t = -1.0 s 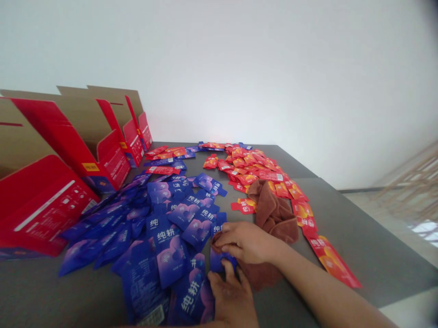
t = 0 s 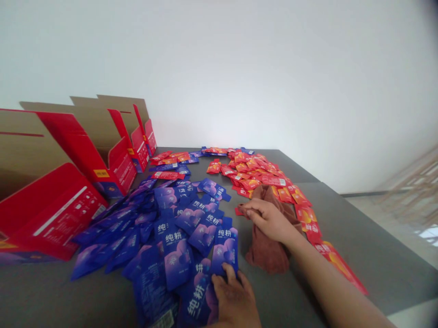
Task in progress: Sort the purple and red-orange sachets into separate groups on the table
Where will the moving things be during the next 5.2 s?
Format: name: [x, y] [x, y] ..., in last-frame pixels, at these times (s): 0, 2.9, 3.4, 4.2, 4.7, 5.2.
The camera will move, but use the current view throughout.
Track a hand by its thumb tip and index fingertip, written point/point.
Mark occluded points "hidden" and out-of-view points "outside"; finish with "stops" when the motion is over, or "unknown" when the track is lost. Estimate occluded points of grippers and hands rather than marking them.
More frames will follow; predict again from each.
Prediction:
brown cloth: [271, 235] [264, 199] [273, 219] [278, 216] [279, 217] [280, 219]
purple sachet: hidden [238, 214] [239, 239] [239, 240] [237, 245] [237, 246]
left hand: [232, 294]/[238, 275] outside/[227, 312] outside/[220, 317] [245, 282]/[244, 248] [233, 279]/[247, 258] [235, 278]/[247, 259]
right hand: [247, 211]/[242, 216] [248, 225]/[254, 226] [271, 202]/[265, 192] [243, 227]/[239, 230] [239, 227]/[235, 228] [243, 228]/[242, 233]

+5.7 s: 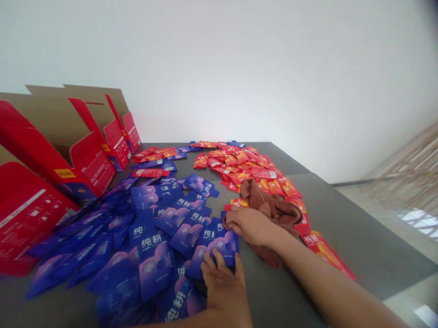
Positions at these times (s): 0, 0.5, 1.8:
right hand: [229, 228]/[228, 230] [231, 228]/[230, 233] [227, 246]/[225, 249]

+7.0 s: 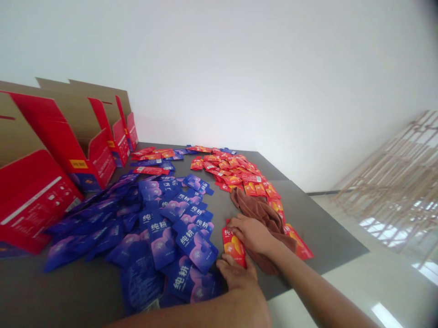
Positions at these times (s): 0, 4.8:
brown cloth: [261, 220] [291, 207]
red-orange sachet: [298, 241] [236, 227]
right hand: [232, 230]/[230, 233] [236, 220]/[229, 217]

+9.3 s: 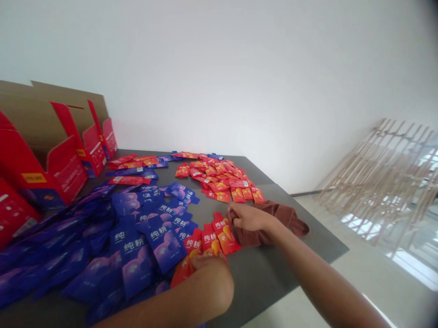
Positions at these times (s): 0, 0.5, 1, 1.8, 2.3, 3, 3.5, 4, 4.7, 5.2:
red-orange sachet: [226, 234] [227, 240] [220, 234] [221, 239] stops
red-orange sachet: [237, 195] [237, 195] [237, 195] [237, 195] [237, 195] [237, 195] [237, 195] [237, 195] [237, 196] [235, 230]
right hand: [236, 222]/[230, 220] [228, 228]/[221, 215] [233, 234]/[227, 232] [229, 238]/[219, 246] [233, 239]/[219, 245] [233, 229]/[217, 231] [233, 230]/[218, 234] [238, 216]/[230, 216] [237, 205]/[236, 196] [240, 212]/[240, 209]

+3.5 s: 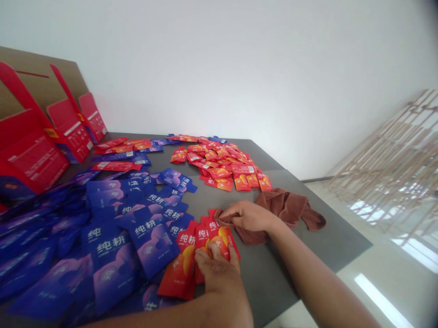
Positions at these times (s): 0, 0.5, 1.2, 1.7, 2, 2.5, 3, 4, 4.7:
red-orange sachet: [242, 182] [242, 182] [240, 183] [237, 222] [232, 234] [237, 241] [236, 237] hidden [235, 235]
right hand: [235, 223]/[217, 227] [240, 206]/[231, 207] [239, 194]/[239, 184] [244, 202]/[244, 199] [228, 218]/[224, 210] [231, 225]/[227, 230] [234, 224]/[229, 227] unknown

